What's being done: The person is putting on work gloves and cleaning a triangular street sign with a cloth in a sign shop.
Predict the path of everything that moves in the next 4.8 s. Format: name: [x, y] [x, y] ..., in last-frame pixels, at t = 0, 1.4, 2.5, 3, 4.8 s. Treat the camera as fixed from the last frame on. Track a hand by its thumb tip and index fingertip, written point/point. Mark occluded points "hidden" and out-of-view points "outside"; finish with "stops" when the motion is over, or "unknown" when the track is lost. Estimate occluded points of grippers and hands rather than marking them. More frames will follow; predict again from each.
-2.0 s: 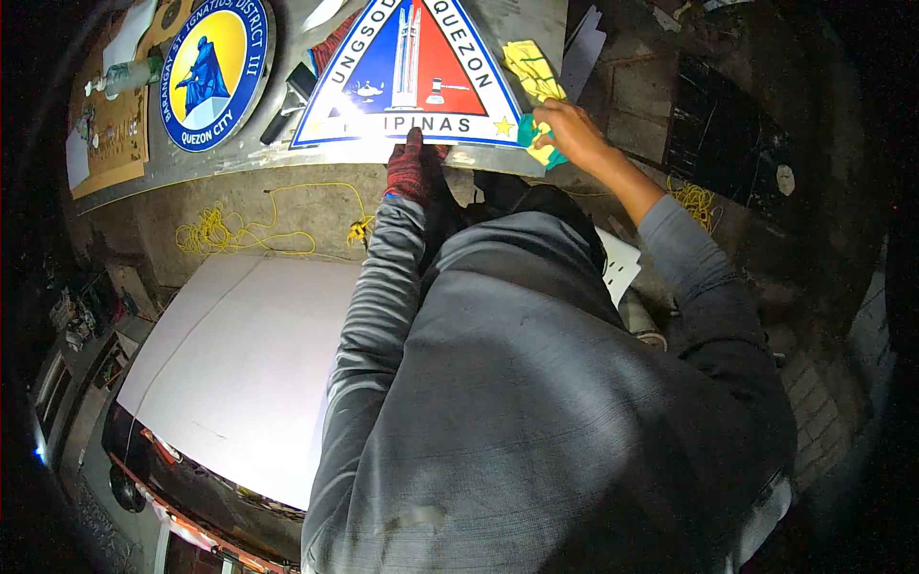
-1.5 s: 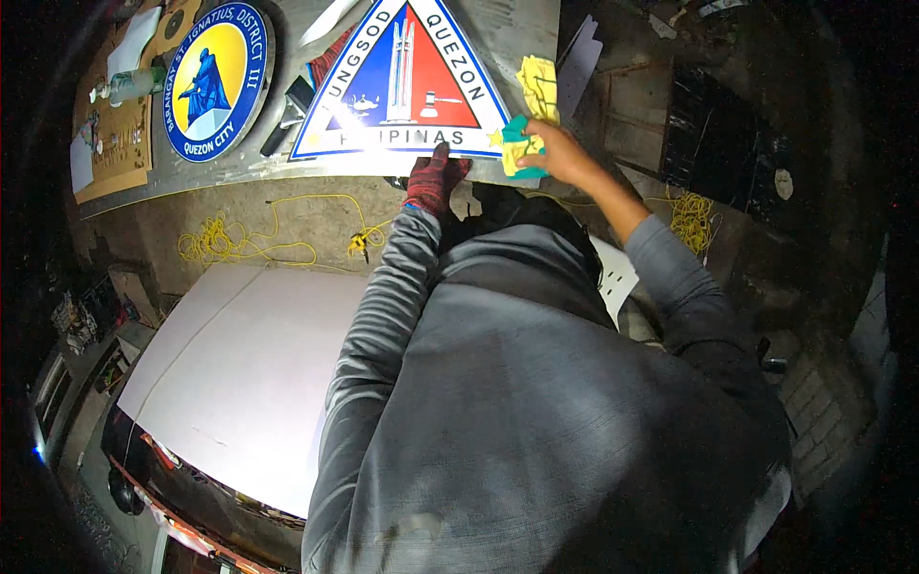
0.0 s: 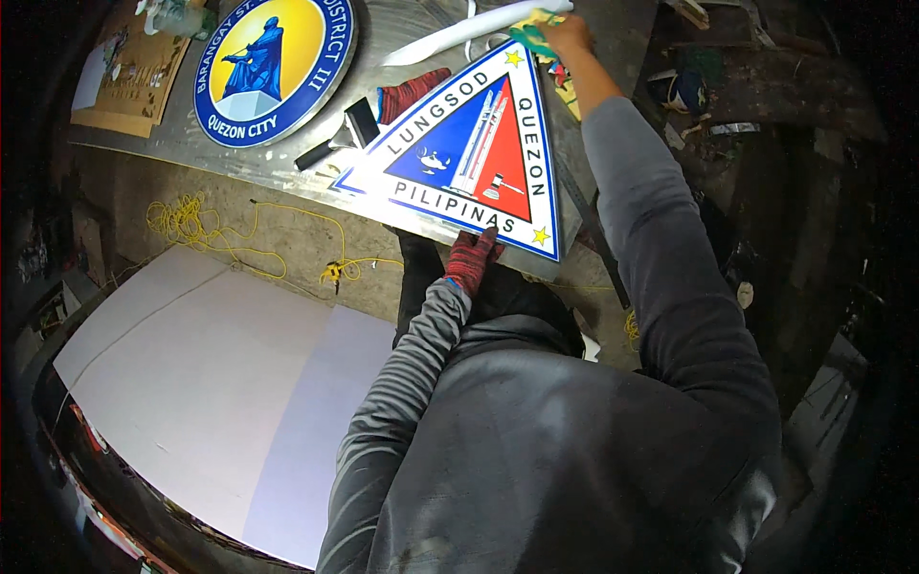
yellow and green cloth: [546, 50] [538, 68] [542, 27] [570, 18] [394, 143]
triangular Lungsod Quezon sign: [471, 149] [469, 156] [485, 155] [487, 159] [489, 144]
left hand: [490, 228]/[486, 222] [394, 190]/[398, 202] [383, 190]/[390, 186] [385, 186]/[390, 183] [374, 183]/[385, 175]
right hand: [533, 24]/[554, 17] [495, 47]/[510, 37] [554, 21]/[573, 16] outside [343, 169]/[349, 148]

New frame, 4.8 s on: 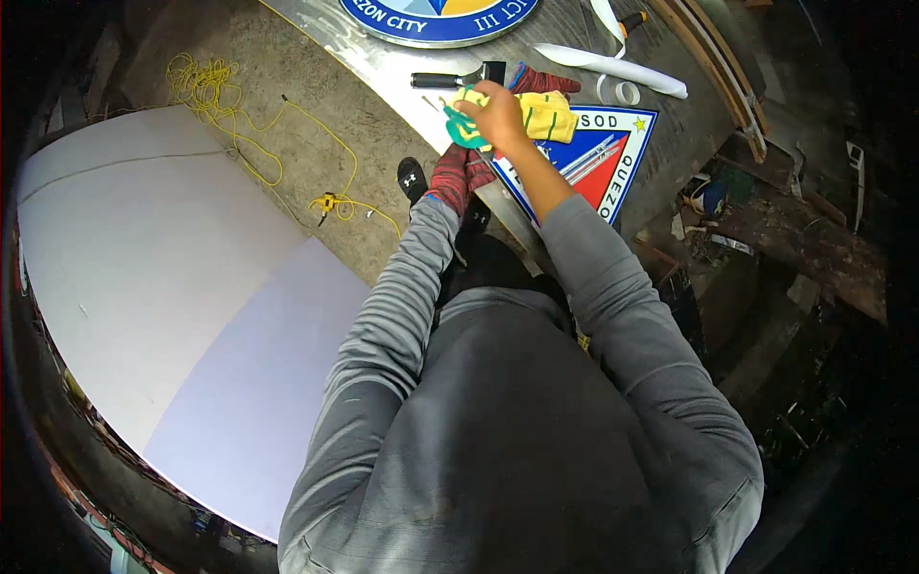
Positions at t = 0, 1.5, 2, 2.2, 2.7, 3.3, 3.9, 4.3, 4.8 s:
yellow and green cloth: [514, 116] [596, 251] [608, 274] [607, 264] [595, 238] [625, 156] [679, 131] [587, 135] [639, 139]
triangular Lungsod Quezon sign: [583, 164] [549, 164] [554, 166] [552, 163] [554, 162] [557, 166] [558, 166] [566, 175] [566, 173]
left hand: [468, 138]/[476, 137] [449, 125]/[461, 134] [492, 173]/[498, 186] [531, 217]/[526, 218] [535, 224]/[526, 221] [540, 226]/[531, 221] [517, 204]/[510, 208] [492, 162]/[483, 173] [493, 162]/[487, 171]
right hand: [456, 110]/[469, 96] [567, 275]/[573, 262] [605, 281]/[611, 272] [603, 269]/[611, 256] [588, 232]/[602, 222] [622, 134]/[640, 126] [677, 116]/[690, 116] [530, 148]/[528, 125] [617, 126]/[621, 110]

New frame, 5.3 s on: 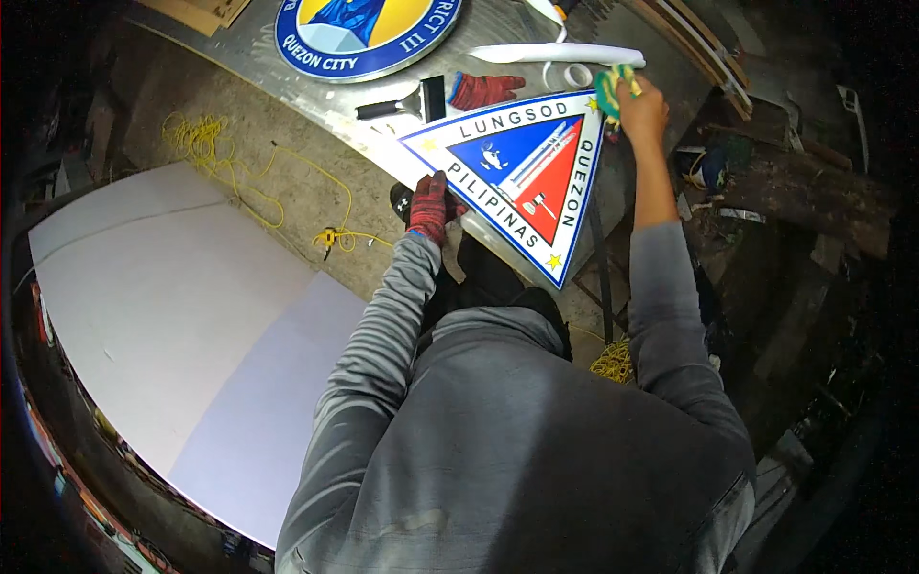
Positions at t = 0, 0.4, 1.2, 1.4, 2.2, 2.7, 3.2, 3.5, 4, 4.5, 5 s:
yellow and green cloth: [615, 95] [530, 122] [501, 156] [535, 187] [591, 193] [600, 110] [585, 202] [574, 244] [566, 298] [560, 141] [583, 120]
left hand: [442, 173]/[446, 179] [441, 173]/[445, 175] [422, 164]/[442, 174] [425, 161]/[442, 169] [472, 192]/[470, 191] [473, 192]/[467, 194] [468, 185]/[474, 197] [471, 185]/[471, 196] [469, 185]/[470, 191] [449, 170]/[444, 179] [449, 172]/[446, 187]
right hand: [617, 87]/[624, 86] [476, 140]/[471, 116] [493, 206]/[466, 199] [527, 241]/[503, 234] [582, 198]/[597, 189] [592, 97]/[606, 102] [577, 188]/[591, 181] [563, 239]/[583, 227] [560, 296]/[574, 289] [508, 162]/[521, 143] [526, 98]/[544, 90]

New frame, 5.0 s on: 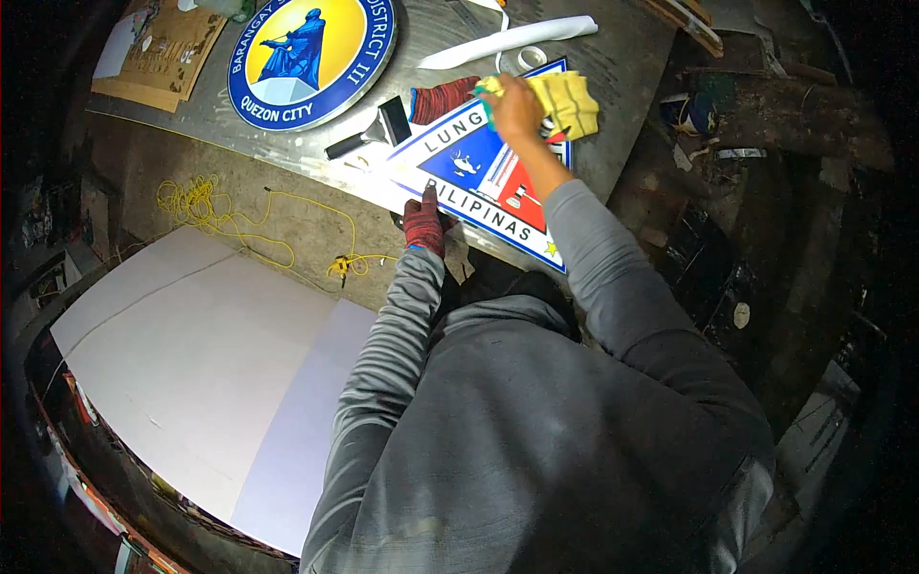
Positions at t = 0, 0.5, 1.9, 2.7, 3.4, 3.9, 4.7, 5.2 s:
yellow and green cloth: [546, 103] [578, 76] [604, 49] stops
left hand: [429, 187]/[431, 201] [429, 188]/[433, 199] [385, 334]/[385, 332] [326, 366]/[330, 363] [326, 360]/[329, 357] [336, 359]/[338, 356] [347, 350]/[351, 344] [353, 380]/[353, 377]
right hand: [484, 96]/[500, 82] [568, 53]/[586, 54] [408, 200]/[386, 172] [419, 201]/[390, 173] [424, 204]/[401, 168] [425, 192]/[388, 173] [395, 227]/[383, 216] [274, 305]/[267, 303]

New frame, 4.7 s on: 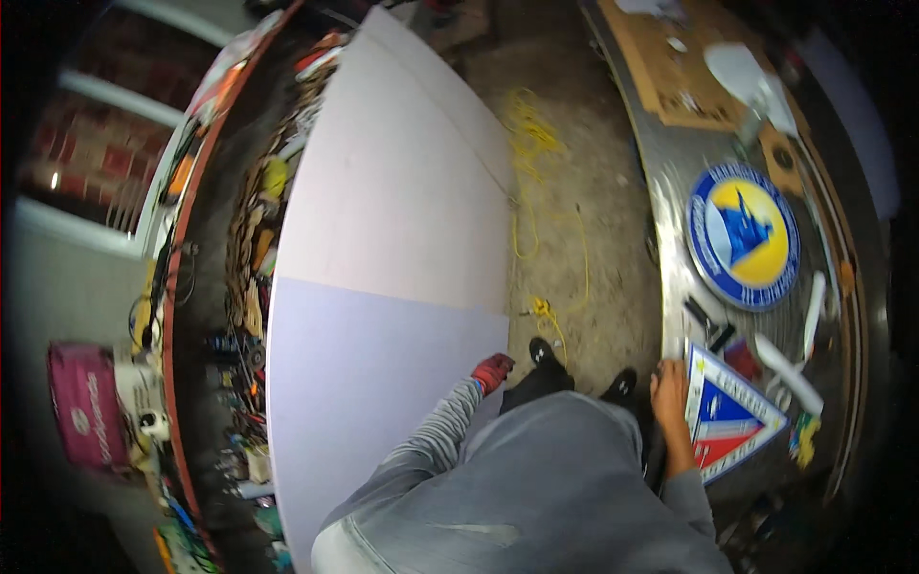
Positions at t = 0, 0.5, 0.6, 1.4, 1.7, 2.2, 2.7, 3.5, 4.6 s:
roll of clear plastic wrap: hidden [294, 146] [294, 146] [294, 146] [295, 150] [288, 135] [304, 121] [378, 219] [609, 413]
left hand: [509, 362]/[512, 363] [464, 369]/[463, 366] [458, 365]/[457, 363] [487, 361]/[496, 362] [496, 365]/[504, 367] [427, 311]/[438, 312] [332, 177]/[341, 168] [348, 206]/[388, 178] [508, 407]/[534, 377]
right hand: [658, 378]/[664, 366] [558, 295]/[558, 288] [529, 282]/[529, 275] [300, 141]/[304, 132] [313, 152]/[308, 141] [306, 126]/[306, 113] [355, 111]/[350, 95] [412, 307]/[428, 280] [653, 398]/[664, 384]

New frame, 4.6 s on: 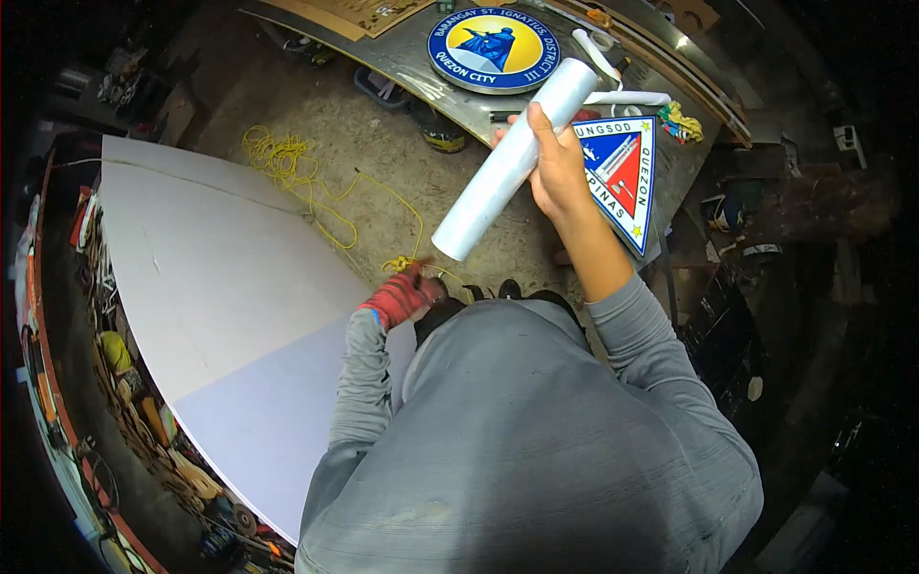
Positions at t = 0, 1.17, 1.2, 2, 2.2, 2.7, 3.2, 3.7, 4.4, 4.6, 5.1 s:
roll of clear plastic wrap: [514, 158] [421, 199] [422, 199] [428, 201] [430, 207] [429, 208] [433, 210] [433, 208] [428, 204] [427, 206] [418, 201]
left hand: [448, 294]/[441, 257] [381, 170]/[405, 168] [382, 171]/[406, 168] [419, 199]/[417, 181] [426, 203]/[422, 186] [421, 204]/[424, 190] [436, 222]/[434, 189] [442, 227]/[435, 186] [446, 226]/[440, 186] [446, 229]/[443, 192] [429, 208]/[433, 178]
right hand: [527, 112]/[526, 113] [471, 225]/[477, 219] [473, 221]/[478, 216] [488, 201]/[486, 200] [474, 214]/[475, 211] [474, 216]/[484, 219] [466, 221]/[470, 209] [458, 209]/[460, 207] [433, 192]/[437, 181] [429, 183]/[432, 181] [436, 158]/[436, 161]

